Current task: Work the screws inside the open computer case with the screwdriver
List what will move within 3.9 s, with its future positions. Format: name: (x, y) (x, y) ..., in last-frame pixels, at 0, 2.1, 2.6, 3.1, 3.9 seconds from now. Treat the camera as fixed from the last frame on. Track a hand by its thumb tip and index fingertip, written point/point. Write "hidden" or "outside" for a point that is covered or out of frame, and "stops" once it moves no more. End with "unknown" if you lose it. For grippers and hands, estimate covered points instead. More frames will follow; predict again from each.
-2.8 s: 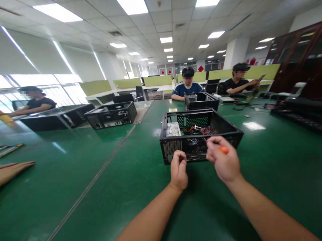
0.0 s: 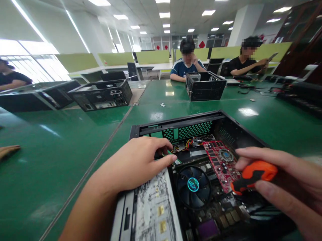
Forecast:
open black computer case: (201, 181) (192, 181) (193, 181) (195, 184) (196, 184)
orange and black screwdriver: (249, 178) hidden hidden (191, 174) (183, 170)

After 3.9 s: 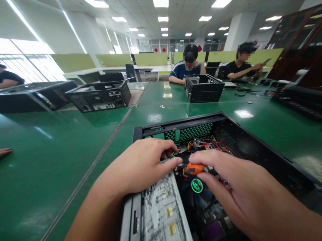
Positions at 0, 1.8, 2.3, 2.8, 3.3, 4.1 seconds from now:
open black computer case: (204, 184) (203, 177) (204, 178) (206, 182) (203, 180) (206, 182)
orange and black screwdriver: (193, 170) hidden hidden (202, 191) (197, 194) (196, 195)
left hand: (180, 160)/(174, 158) (181, 159)/(177, 156) (181, 159)/(177, 157) (176, 153)/(177, 157) stops

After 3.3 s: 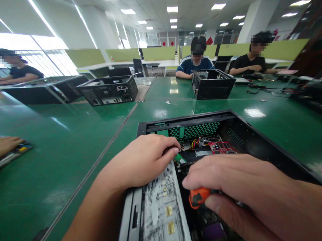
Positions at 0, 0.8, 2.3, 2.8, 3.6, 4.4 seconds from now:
orange and black screwdriver: (198, 197) (196, 198) (191, 156) (225, 175) (235, 185) (230, 182)
left hand: (178, 149)/(178, 156) (179, 150)/(179, 155) (174, 152)/(170, 163) (175, 151)/(168, 164) stops
right hand: (212, 194)/(188, 195) (204, 209)/(184, 204) (191, 162)/(184, 155) (232, 177)/(222, 190) (248, 186)/(240, 206) (242, 183)/(217, 188)

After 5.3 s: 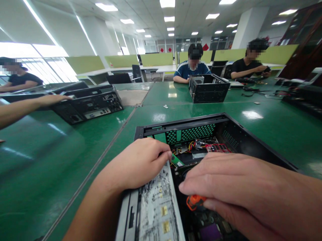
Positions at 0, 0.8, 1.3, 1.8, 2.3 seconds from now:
orange and black screwdriver: (196, 202) (188, 163) (188, 164) stops
right hand: (209, 204)/(194, 210) (200, 164)/(181, 157) (198, 167)/(178, 161) (198, 169)/(175, 162) (198, 168)/(177, 164)

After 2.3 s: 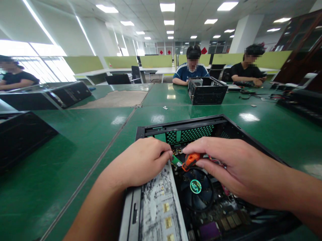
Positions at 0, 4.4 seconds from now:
orange and black screwdriver: (191, 161) (201, 172)
right hand: (200, 164)/(181, 159) (220, 181)/(197, 170)

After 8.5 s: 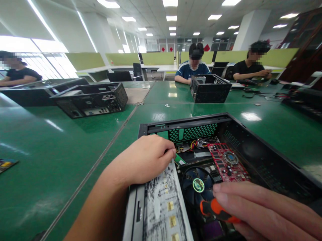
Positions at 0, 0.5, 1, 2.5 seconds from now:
orange and black screwdriver: hidden hidden (202, 165) (193, 164)

